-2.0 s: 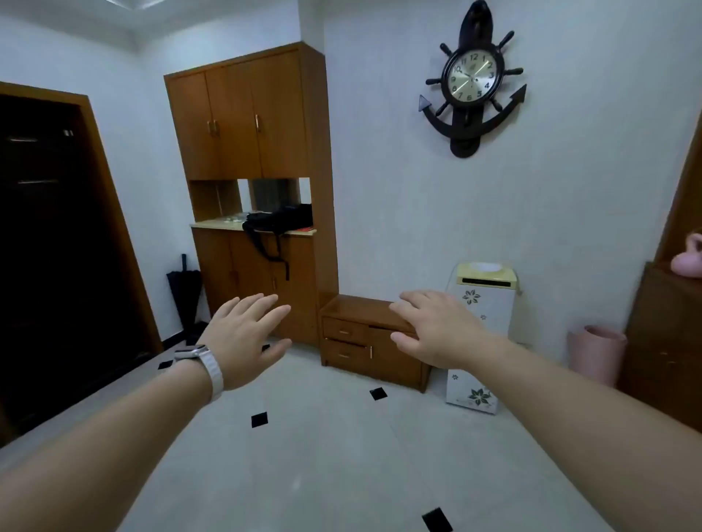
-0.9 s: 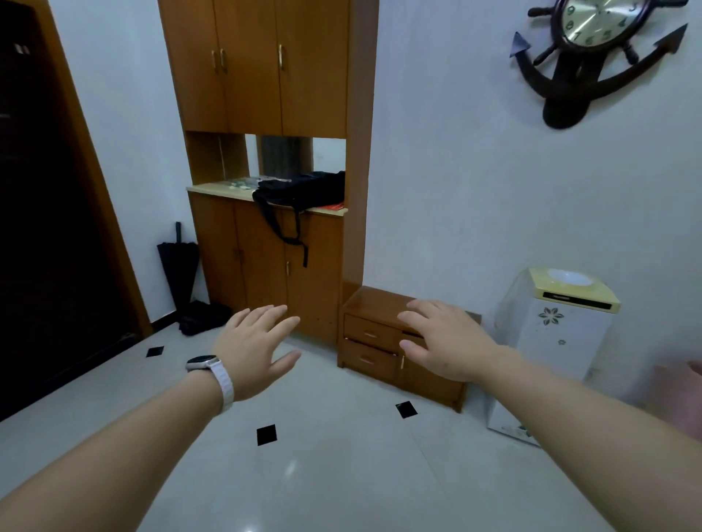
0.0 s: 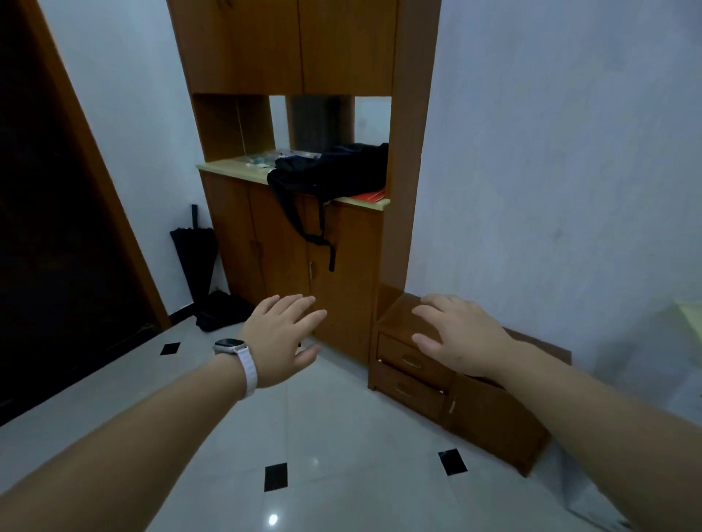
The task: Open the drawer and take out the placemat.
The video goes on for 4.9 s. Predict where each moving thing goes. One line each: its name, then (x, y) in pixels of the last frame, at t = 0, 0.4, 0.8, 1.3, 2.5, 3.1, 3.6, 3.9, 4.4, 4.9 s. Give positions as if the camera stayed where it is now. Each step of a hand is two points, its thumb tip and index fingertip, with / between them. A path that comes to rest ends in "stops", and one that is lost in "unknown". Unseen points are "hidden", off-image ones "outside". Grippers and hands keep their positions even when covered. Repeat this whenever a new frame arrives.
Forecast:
left hand: (321, 345)/(321, 315) (305, 291)/(309, 275) (337, 290)/(340, 283) (383, 289)/(383, 288) (396, 345)/(402, 329) (395, 348)/(400, 330) (391, 354)/(397, 334) (386, 358)/(392, 343) (382, 367)/(387, 353) (383, 364)/(388, 352)
right hand: (413, 331)/(412, 304) (376, 288)/(382, 274) (399, 290)/(405, 282) (420, 301)/(424, 299) (401, 365)/(406, 360) (396, 371)/(402, 368) (391, 379)/(398, 374) (388, 382)/(395, 380) (384, 392)/(391, 390) (382, 376)/(387, 374)

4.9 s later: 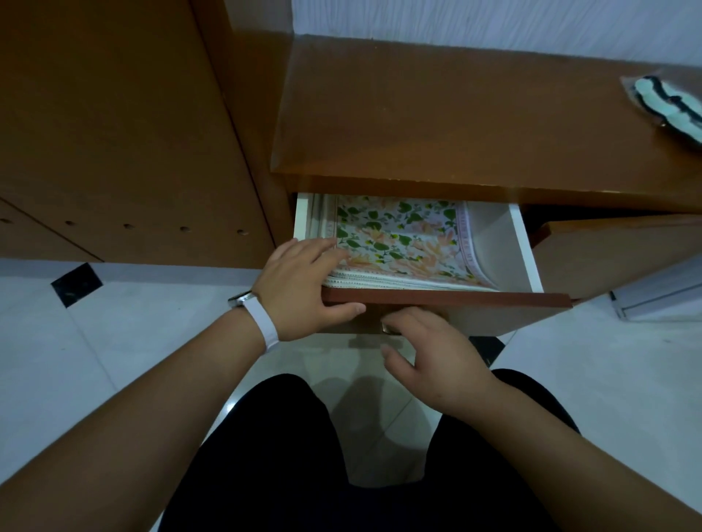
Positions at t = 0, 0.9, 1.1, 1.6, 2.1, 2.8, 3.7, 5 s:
pink-bordered floral placemat: (397, 239) (424, 226) (425, 226) (420, 230) (419, 232) (477, 290) (444, 353) hidden
stack of white leaf-print placemats: (389, 283) (362, 281) (357, 281) (355, 280) (366, 260) (406, 284) (412, 381) (489, 435)
left hand: (362, 304)/(349, 250) (338, 273)/(350, 249) (328, 277)/(342, 249) (326, 274)/(352, 257) (344, 256)/(350, 247) (345, 283)/(352, 269) (336, 316)/(321, 329) (355, 309)/(351, 309)
right hand: (382, 347)/(381, 323) (382, 274)/(386, 254) (381, 275)/(384, 255) (380, 274)/(385, 256) (377, 276)/(381, 253) (456, 299)/(459, 282) (494, 317)/(507, 318) (616, 338)/(615, 351)

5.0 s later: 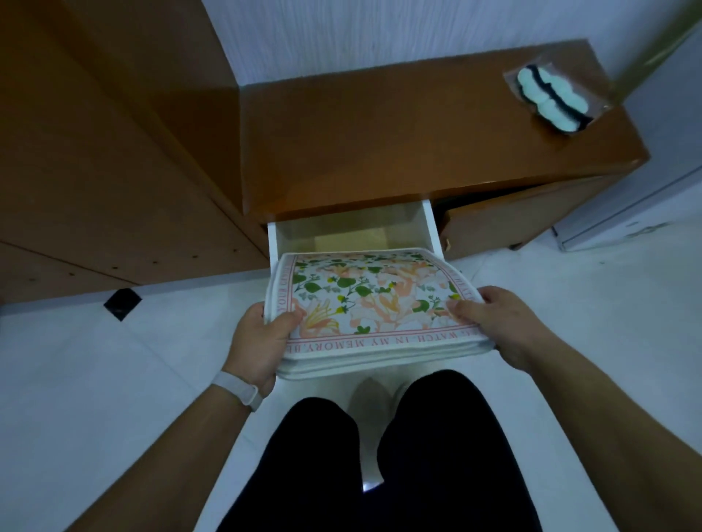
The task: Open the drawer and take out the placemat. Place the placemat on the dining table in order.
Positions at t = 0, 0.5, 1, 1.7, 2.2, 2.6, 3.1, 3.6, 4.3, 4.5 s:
pink-bordered floral placemat: (371, 297) (444, 271) hidden hidden hidden hidden hidden hidden hidden hidden
stack of white leaf-print placemats: (375, 361) (418, 465) hidden hidden hidden hidden hidden hidden hidden hidden
left hand: (300, 311)/(298, 311) (215, 320)/(196, 289) unknown
right hand: (445, 300)/(454, 305) (680, 343)/(678, 324) unknown

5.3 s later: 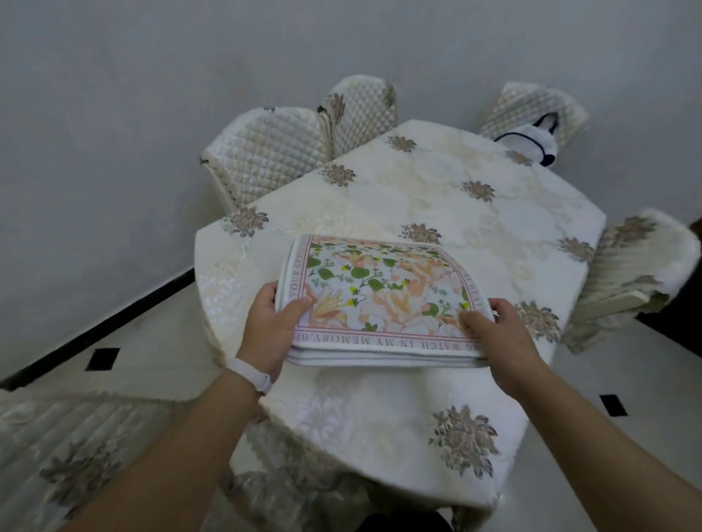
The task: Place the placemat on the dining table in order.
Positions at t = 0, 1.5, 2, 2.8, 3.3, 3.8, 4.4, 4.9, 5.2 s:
pink-bordered floral placemat: (383, 291) (412, 273) (415, 275) (453, 305) (502, 355) outside outside outside outside
stack of white leaf-print placemats: (383, 360) (387, 351) (369, 268) (369, 268) (369, 268) (369, 268) hidden hidden hidden
left hand: (306, 298)/(300, 288) (352, 277)/(346, 270) (373, 279)/(373, 272) (400, 300)/(403, 285) (439, 343)/(444, 329) outside outside outside outside
right hand: (463, 310)/(469, 306) (466, 298)/(467, 294) (463, 291)/(465, 284) (517, 346)/(514, 336) (574, 408)/(573, 396) outside outside outside outside

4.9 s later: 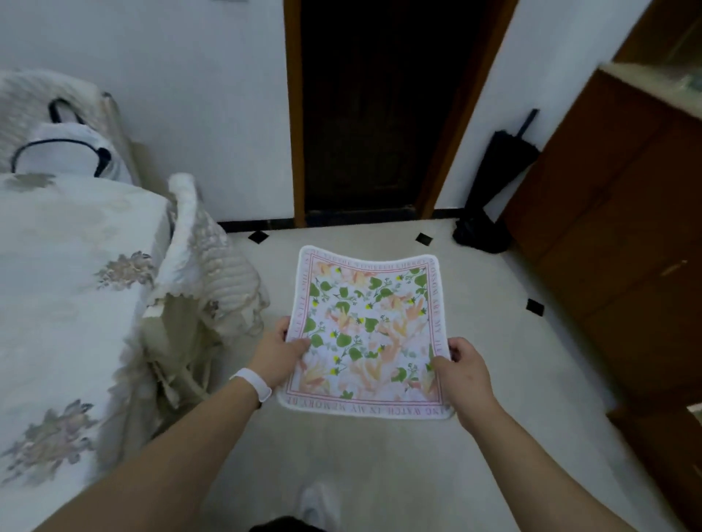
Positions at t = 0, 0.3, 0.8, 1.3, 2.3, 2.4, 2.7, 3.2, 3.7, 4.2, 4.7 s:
pink-bordered floral placemat: (365, 332) (358, 271) (379, 214) (375, 178) (269, 135) (262, 137) (236, 131) (216, 109) (169, 125) (92, 139) (32, 172)
left hand: (308, 339)/(310, 327) (307, 277)/(309, 267) (351, 212)/(350, 204) (352, 177)/(352, 168) (244, 144)/(240, 138) (238, 145)/(234, 140) (217, 136)/(211, 131) (204, 115)/(196, 112) (159, 135)/(153, 134) (78, 153)/(73, 152) (43, 190)/(31, 191)
right hand: (438, 363)/(433, 351) (420, 292)/(416, 281) (426, 216)/(424, 212) (418, 182)/(416, 178) (305, 124)/(302, 120) (297, 125)/(294, 121) (270, 120)/(265, 114) (248, 97)/(244, 96) (196, 108)/(192, 105) (123, 118)/(119, 117) (42, 139)/(38, 138)

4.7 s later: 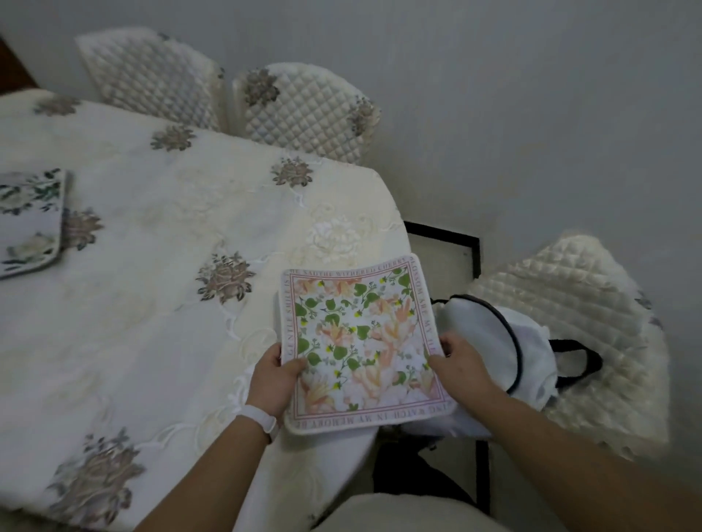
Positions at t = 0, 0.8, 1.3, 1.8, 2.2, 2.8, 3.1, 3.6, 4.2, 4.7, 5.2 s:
pink-bordered floral placemat: (361, 342) (332, 301) (331, 303) (334, 299) stops
left hand: (303, 361)/(305, 347) (341, 351)/(333, 337) (341, 352)/(339, 344) (283, 318)/(260, 321) (291, 303)/(271, 289) (295, 305)/(272, 290) (293, 304)/(273, 289) (318, 315)/(299, 295) (333, 341)/(320, 313) (291, 385)/(256, 360) (280, 467)/(246, 433)
right hand: (431, 353)/(429, 349) (374, 247)/(370, 247) (368, 248)/(364, 246) (339, 270)/(329, 256) (283, 281)/(268, 264) (303, 243)/(300, 221) (350, 266)/(350, 243) (341, 304)/(336, 278) (339, 343)/(335, 312) (380, 407)/(372, 369) (338, 435)/(323, 413)

